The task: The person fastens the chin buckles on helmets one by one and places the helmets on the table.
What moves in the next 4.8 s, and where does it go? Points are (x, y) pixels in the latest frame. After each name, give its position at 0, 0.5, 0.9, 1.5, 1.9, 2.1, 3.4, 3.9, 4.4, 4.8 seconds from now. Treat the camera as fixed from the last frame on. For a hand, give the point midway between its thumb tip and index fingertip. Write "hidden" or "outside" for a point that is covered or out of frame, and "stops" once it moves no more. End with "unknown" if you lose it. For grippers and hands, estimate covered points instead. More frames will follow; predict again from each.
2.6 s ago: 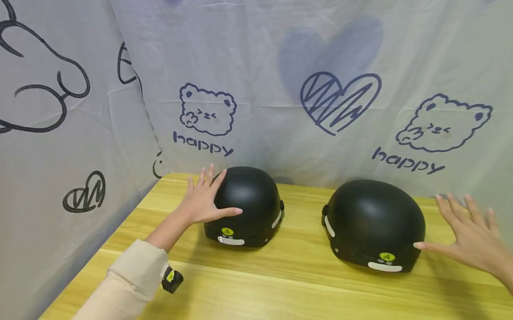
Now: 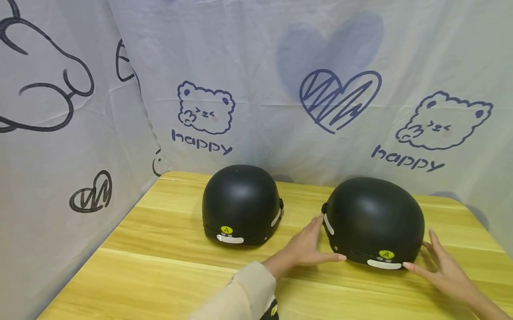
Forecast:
black helmet with grey chin straps and red buckle: (374, 222) (374, 222) (375, 221) (375, 222) (374, 222) (374, 222) (371, 215) (370, 209) (370, 200) (370, 193)
left hand: (328, 228) (336, 227) (335, 229) (333, 231) (333, 232) (333, 231) (330, 221) (327, 214) (329, 205) (329, 199)
right hand: (410, 238) (410, 240) (408, 241) (406, 241) (405, 242) (405, 242) (402, 234) (402, 224) (405, 214) (406, 208)

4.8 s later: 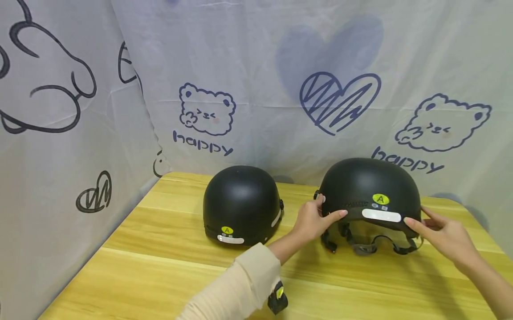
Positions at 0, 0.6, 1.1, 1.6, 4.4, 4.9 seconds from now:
black helmet with grey chin straps and red buckle: (370, 194) (369, 188) (370, 184) (372, 187) (362, 207) (360, 208)
left hand: (329, 200) (328, 192) (329, 189) (331, 190) (312, 186) (313, 190)
right hand: (405, 209) (407, 202) (410, 194) (414, 193) unknown

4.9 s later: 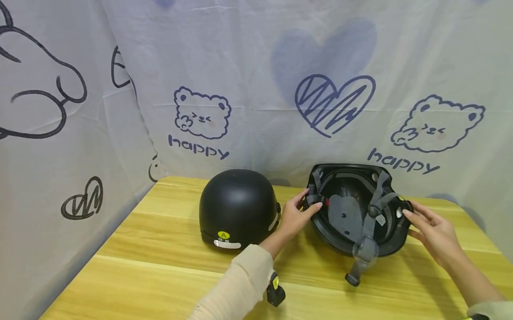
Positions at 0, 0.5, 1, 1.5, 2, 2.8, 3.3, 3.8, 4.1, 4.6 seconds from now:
black helmet with grey chin straps and red buckle: (357, 210) (358, 210) (358, 210) (354, 209) (353, 209) (358, 211) (361, 213) (363, 218) (361, 218) (357, 218)
left hand: (310, 193) (310, 194) (310, 195) (307, 195) (305, 193) (307, 192) (312, 197) (327, 209) (330, 215) (328, 220)
right hand: (399, 206) (397, 207) (395, 207) (391, 203) (389, 201) (392, 196) (391, 192) (389, 190) (387, 191) (382, 190)

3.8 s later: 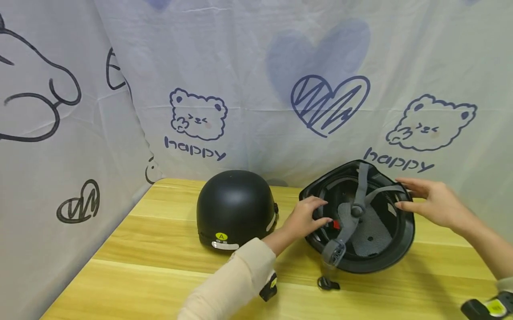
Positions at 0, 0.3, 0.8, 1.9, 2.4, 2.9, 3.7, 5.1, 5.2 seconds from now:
black helmet with grey chin straps and red buckle: (360, 217) (358, 217) (354, 217) (352, 218) (353, 217) (358, 214) (355, 213) (347, 212) (347, 212)
left hand: (324, 209) (327, 215) (325, 220) (323, 216) (324, 207) (322, 198) (317, 187) (312, 174) (312, 174)
right hand: (385, 189) (383, 189) (378, 188) (374, 187) (377, 187) (385, 189) (389, 198) (382, 198) (375, 198)

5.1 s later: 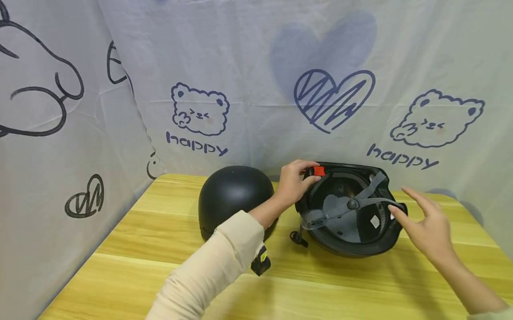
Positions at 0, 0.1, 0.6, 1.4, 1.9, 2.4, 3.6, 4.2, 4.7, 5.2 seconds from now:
right hand: (386, 195) (379, 195) (341, 207) (316, 213) (313, 214) (312, 216) (344, 214) (329, 220) (325, 214) (320, 222)

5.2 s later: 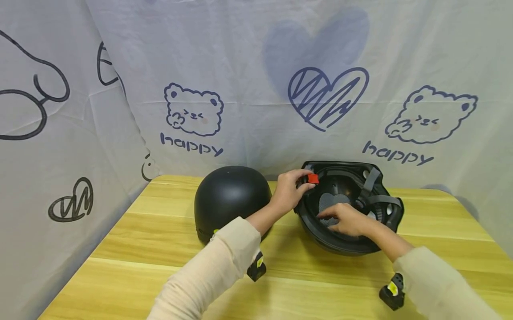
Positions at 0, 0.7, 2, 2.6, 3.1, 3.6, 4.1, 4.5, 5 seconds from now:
left hand: (310, 178) (310, 179) (312, 180) (315, 185) (318, 186) (320, 188) (322, 189) (322, 192) (321, 195)

